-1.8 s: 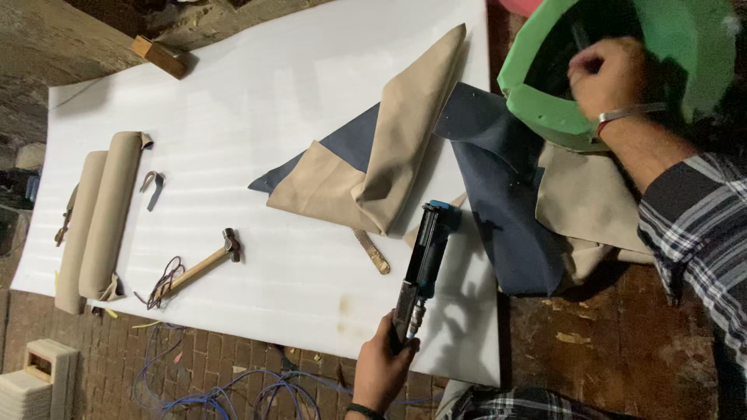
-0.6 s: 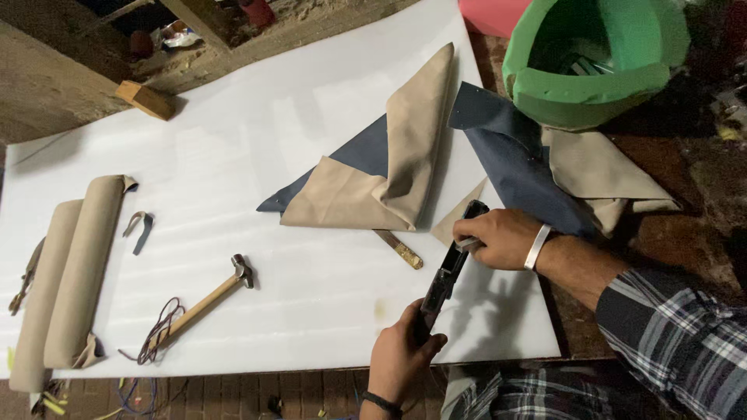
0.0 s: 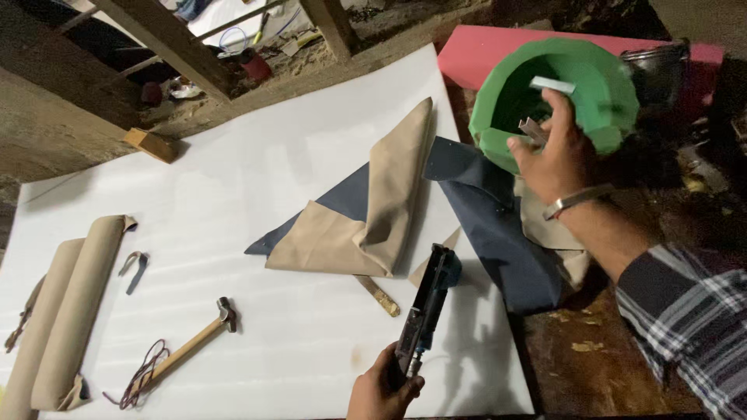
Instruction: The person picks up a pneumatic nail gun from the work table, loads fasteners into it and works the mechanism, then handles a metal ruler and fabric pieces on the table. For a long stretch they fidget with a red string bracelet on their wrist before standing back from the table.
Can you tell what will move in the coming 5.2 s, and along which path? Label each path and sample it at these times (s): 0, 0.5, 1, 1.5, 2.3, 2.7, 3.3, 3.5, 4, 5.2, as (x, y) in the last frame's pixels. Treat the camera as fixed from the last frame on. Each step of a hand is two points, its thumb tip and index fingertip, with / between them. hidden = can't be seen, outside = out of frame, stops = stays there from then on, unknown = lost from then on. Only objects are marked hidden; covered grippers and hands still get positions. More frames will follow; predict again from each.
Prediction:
blue pneumatic staple gun: (430, 301) (424, 322) (416, 323) (426, 304) (385, 333) (392, 341) (336, 331) (338, 333) (327, 334) (330, 326)
strip of metal staples: (533, 131) (420, 286) hidden hidden hidden hidden hidden hidden hidden hidden
left hand: (418, 380)/(404, 343) (423, 388)/(408, 351) (411, 396)/(398, 358) (405, 390)/(405, 365) (344, 346)/(372, 368) (360, 351)/(378, 373) (310, 349)/(325, 353) (315, 352)/(336, 356) (303, 356)/(324, 351) (316, 364)/(322, 345)
right hand: (509, 145)/(529, 105) (424, 296)/(411, 285) (431, 297)/(409, 287) (438, 279)/(430, 294) (378, 325)/(375, 332) (385, 344)/(396, 348) (385, 363)/(399, 344) (376, 369)/(396, 345) (367, 370)/(397, 347) (362, 355)/(392, 352)

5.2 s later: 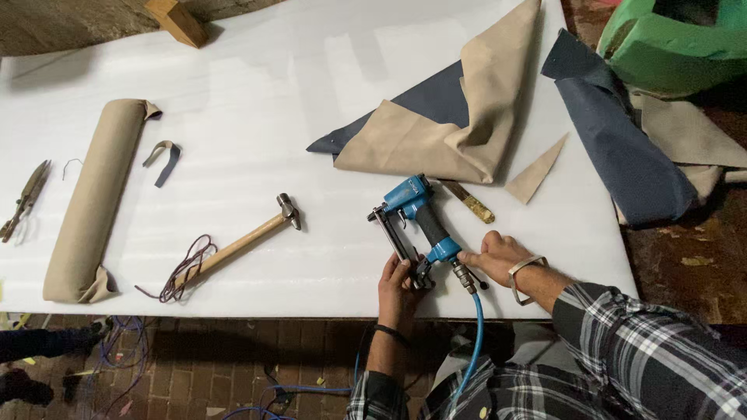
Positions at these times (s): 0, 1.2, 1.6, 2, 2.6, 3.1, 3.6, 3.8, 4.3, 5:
left hand: (404, 263)/(403, 248) (410, 264)/(400, 251) (408, 265)/(401, 253) (408, 262)/(402, 251) (408, 262)/(403, 250) (404, 263)/(400, 255) (388, 257)/(401, 257) (386, 253)/(398, 254) stops
right hand: (460, 256)/(486, 257) (468, 260)/(490, 252) (478, 288)/(491, 247) (482, 283)/(490, 245) (487, 254)/(490, 243) (483, 262)/(489, 243) (493, 275)/(501, 261) (492, 273)/(504, 265) (489, 264)/(501, 254) (484, 248)/(506, 255)

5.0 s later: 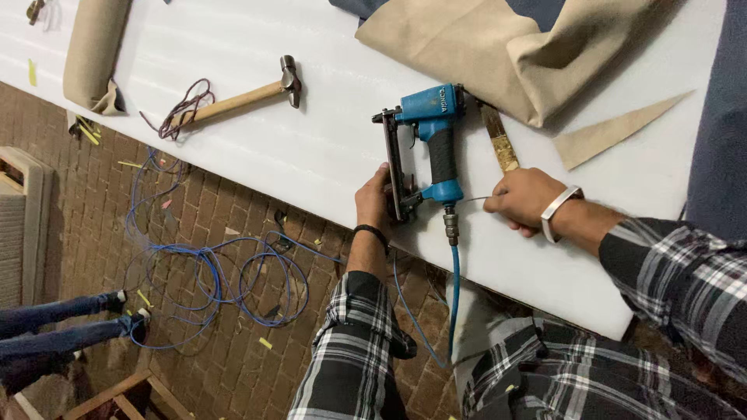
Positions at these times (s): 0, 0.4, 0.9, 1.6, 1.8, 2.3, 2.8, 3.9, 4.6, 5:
right hand: (484, 207)/(504, 223) (503, 205)/(500, 211) (492, 224)/(478, 206) (410, 182)/(415, 170) (412, 180)/(419, 170) (415, 176)/(418, 171) (431, 204)/(421, 197) (424, 198)/(410, 183) stops

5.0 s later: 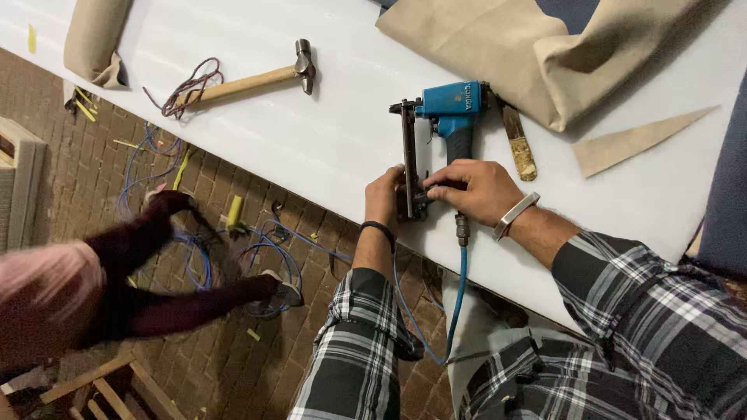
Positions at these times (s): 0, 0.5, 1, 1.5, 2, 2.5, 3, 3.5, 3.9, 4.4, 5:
right hand: (434, 196)/(429, 184) (430, 203)/(426, 191) (431, 194)/(430, 185) (431, 192)/(429, 185) (433, 191)/(431, 183) (432, 196)/(430, 186) (432, 207)/(430, 191) (434, 204)/(436, 191) (431, 197)/(438, 188) (429, 178)/(435, 169) (431, 171)/(435, 165)

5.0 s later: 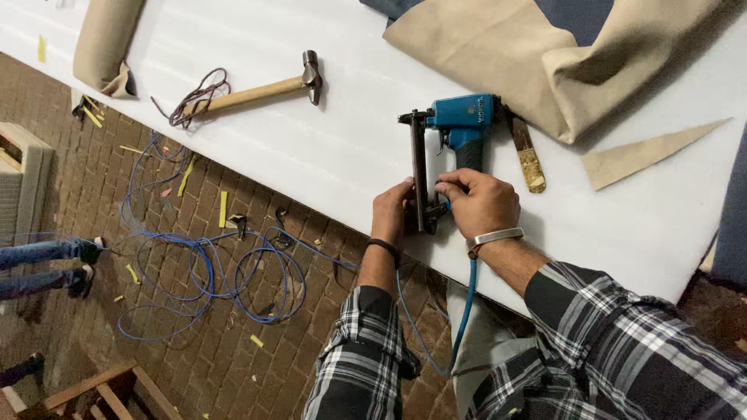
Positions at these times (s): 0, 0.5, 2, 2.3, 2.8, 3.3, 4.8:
right hand: (440, 184)/(444, 178) (447, 187)/(441, 177) (442, 197)/(441, 181) (427, 243)/(438, 177) stops

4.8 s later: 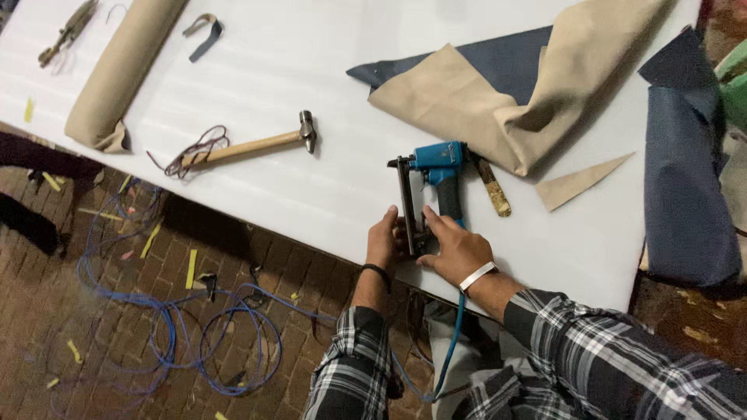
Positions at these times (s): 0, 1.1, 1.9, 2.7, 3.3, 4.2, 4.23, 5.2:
left hand: (392, 209)/(405, 224) (397, 213)/(407, 223) (410, 217)/(411, 231) (408, 222)/(413, 227) (390, 243)/(385, 225) (392, 236)/(394, 241) (392, 236)/(393, 239) (384, 250)/(381, 245)
right hand: (421, 265)/(426, 206) (433, 240)/(432, 227) (432, 213)/(432, 205) (430, 212)/(427, 206) (430, 216)/(422, 202) (409, 237)/(391, 230) (410, 236)/(389, 232) (375, 246)/(358, 259)

